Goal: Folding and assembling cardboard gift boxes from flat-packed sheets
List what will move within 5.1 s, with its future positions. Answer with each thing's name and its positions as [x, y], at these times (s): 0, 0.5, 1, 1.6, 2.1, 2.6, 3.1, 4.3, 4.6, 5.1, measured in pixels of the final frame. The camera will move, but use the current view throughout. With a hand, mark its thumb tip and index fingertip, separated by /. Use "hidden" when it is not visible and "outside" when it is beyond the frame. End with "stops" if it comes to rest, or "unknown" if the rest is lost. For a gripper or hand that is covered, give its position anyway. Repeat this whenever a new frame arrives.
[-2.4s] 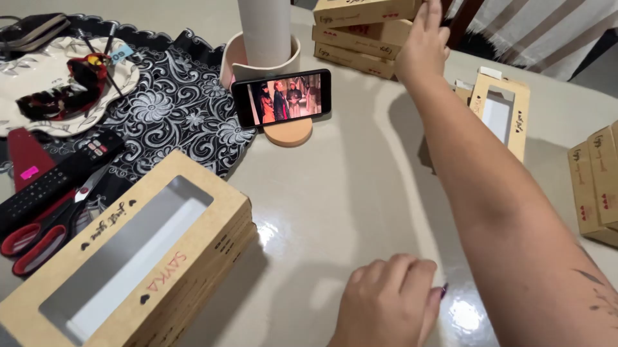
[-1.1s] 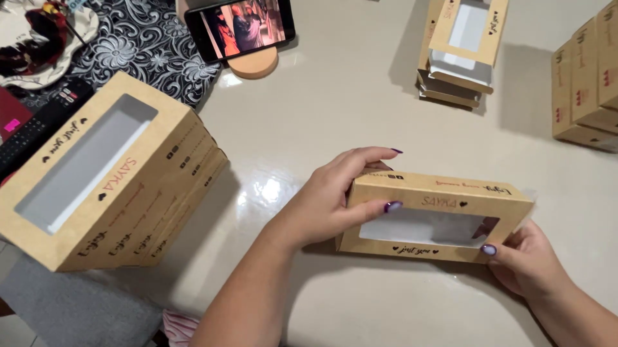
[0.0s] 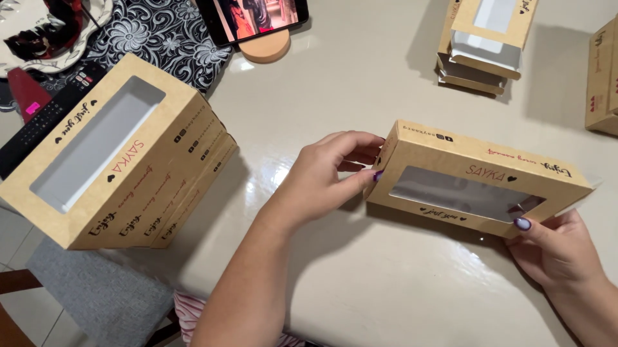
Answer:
kraft cardboard gift box with window: [473, 185] [473, 185] [463, 198] [467, 211] [474, 219] [472, 199] [462, 204] [456, 228] [454, 218] [449, 216]
left hand: [372, 173]/[381, 144] [368, 179]/[386, 138] [353, 193]/[374, 170] [349, 195]/[368, 113] [360, 187]/[379, 154] [359, 175]/[344, 178] [374, 203]/[361, 197] [359, 172]/[371, 174] [372, 164]/[381, 160] [372, 176]/[385, 172]
right hand: [519, 223]/[518, 175] [518, 224]/[516, 180] [516, 228]/[509, 189] [526, 228]/[516, 187] [529, 232]/[509, 189] [524, 224]/[521, 183] [517, 226]/[510, 186] [517, 233]/[504, 195] [516, 225]/[506, 190] [514, 226]/[506, 192]

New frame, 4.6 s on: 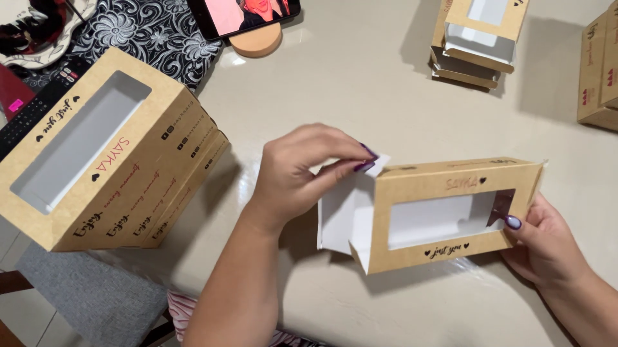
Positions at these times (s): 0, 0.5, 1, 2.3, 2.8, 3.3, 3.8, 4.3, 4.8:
kraft cardboard gift box with window: [444, 215] [440, 212] [469, 175] [474, 172] [474, 176] [470, 179] [431, 202] [409, 202] [384, 181]
left hand: [359, 162]/[369, 158] [361, 174]/[374, 169] [368, 189]/[371, 182] [373, 214]/[371, 208] [392, 227]/[390, 218] [401, 235]/[386, 180] [471, 281]/[514, 310] [494, 308]/[507, 322] [448, 254]/[477, 273]
right hand: [506, 221]/[497, 185] [504, 221]/[497, 187] [527, 203]/[528, 170] [528, 201]/[517, 164] [525, 201]/[499, 162] [527, 239]/[592, 209] [504, 302]/[507, 280] [512, 270]/[522, 248] [478, 260]/[488, 227]

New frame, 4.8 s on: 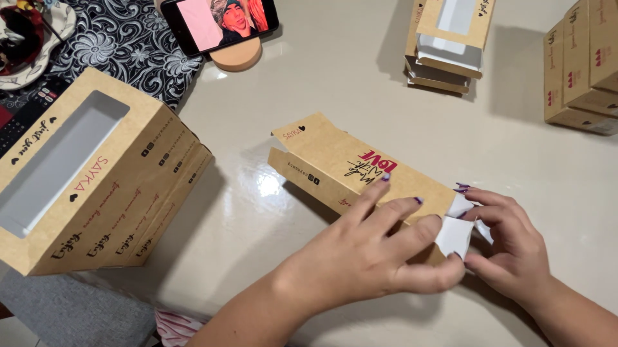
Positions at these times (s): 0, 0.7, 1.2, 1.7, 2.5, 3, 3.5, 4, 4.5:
kraft cardboard gift box with window: [367, 178] [373, 210] [371, 218] [384, 218] [397, 219] [380, 212] [381, 209] [401, 220] [381, 210]
left hand: [427, 241]/[453, 257] [445, 267]/[440, 257] [440, 260]/[469, 254] [426, 231]/[463, 237] [446, 257]/[467, 261] [403, 212]/[445, 221] [414, 210]/[444, 202] [444, 240]/[477, 236] [400, 206]/[443, 215]
right hand: [460, 250]/[468, 218] [469, 267]/[468, 211] [469, 268]/[473, 223] [465, 250]/[470, 232] [495, 216]/[468, 222] [465, 258]/[485, 206] [473, 249]/[481, 240] [473, 273]/[478, 256] [482, 250]/[521, 212]

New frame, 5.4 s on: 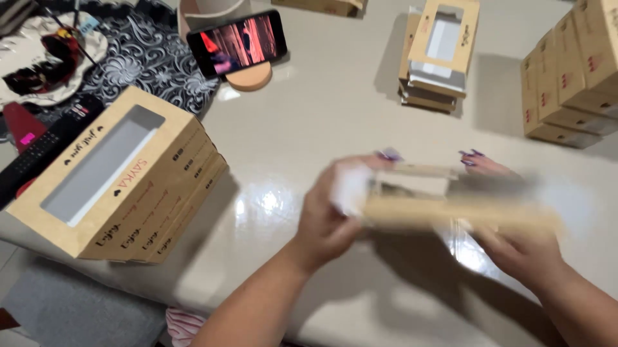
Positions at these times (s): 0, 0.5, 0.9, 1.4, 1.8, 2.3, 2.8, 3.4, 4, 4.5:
kraft cardboard gift box with window: [449, 198] [397, 198] [398, 206] [402, 213] [401, 173] [394, 204] [394, 180] [460, 22] [424, 42] [438, 26]
left hand: [369, 209]/[375, 166] [372, 180]/[377, 172] [381, 175]/[383, 172] [383, 191]/[383, 205] [376, 182]/[382, 185] [368, 175]/[373, 184] [363, 157]/[360, 175] [366, 164]/[367, 161] [371, 179]/[372, 175] [373, 183]/[374, 180]
right hand: [466, 214]/[459, 199] [422, 216]/[404, 192] [404, 213]/[406, 200] [440, 197]/[423, 185] [416, 224]/[417, 191] [431, 214]/[411, 199] [428, 210]/[427, 189] [474, 37]/[483, 40] [434, 60]/[444, 56] [448, 36]/[476, 25]

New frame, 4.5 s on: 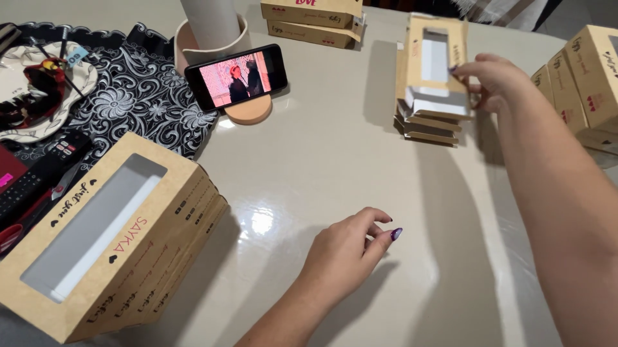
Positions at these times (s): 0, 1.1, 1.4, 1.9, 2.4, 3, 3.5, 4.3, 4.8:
kraft cardboard gift box with window: [436, 62] [448, 70] stops
kraft cardboard gift box with window: [311, 10] [311, 10] [306, 3] outside [430, 217] [449, 215] [449, 222] [446, 235] [437, 221]
left hand: [389, 232]/[387, 226] [361, 231]/[353, 221] [373, 236]/[354, 218] [324, 191]/[277, 144] [368, 208]/[360, 190] [373, 229]/[364, 201] [362, 231]/[364, 198] [377, 259]/[366, 232] [361, 222]/[343, 207]
right hand: [451, 75]/[476, 63] [359, 50]/[352, 26] [357, 30]/outside [499, 76]/outside [535, 253]/[516, 181] [489, 245]/[478, 203] [487, 255]/[478, 208] [477, 251]/[464, 212] [480, 246]/[466, 205]

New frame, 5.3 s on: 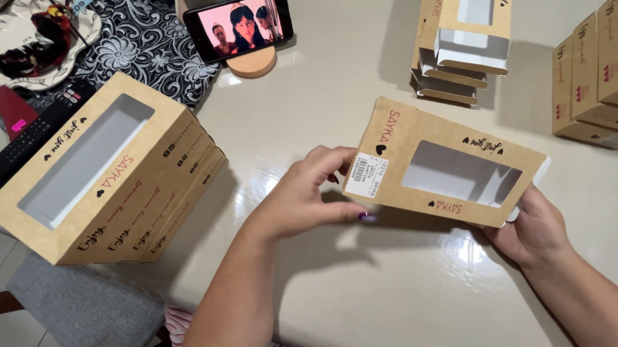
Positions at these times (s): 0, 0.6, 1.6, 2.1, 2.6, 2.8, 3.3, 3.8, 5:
kraft cardboard gift box with window: [456, 169] [456, 154] [442, 217] [427, 234] [403, 248] [395, 248] [396, 270] [410, 268] [418, 258]
left hand: [363, 213]/[366, 156] [341, 147]/[337, 140] [351, 195]/[369, 168] [343, 199]/[354, 200] [371, 220]/[384, 202] [382, 246]/[394, 177] [405, 219]/[418, 168] [402, 229]/[388, 175] [408, 199]/[398, 175]
right hand: [501, 179]/[476, 169] [490, 194]/[489, 158] [486, 200]/[477, 179] [476, 214]/[458, 198] [477, 216]/[467, 190] [482, 203]/[479, 185] [464, 241]/[453, 208] [473, 223]/[460, 206] [474, 208]/[444, 202]

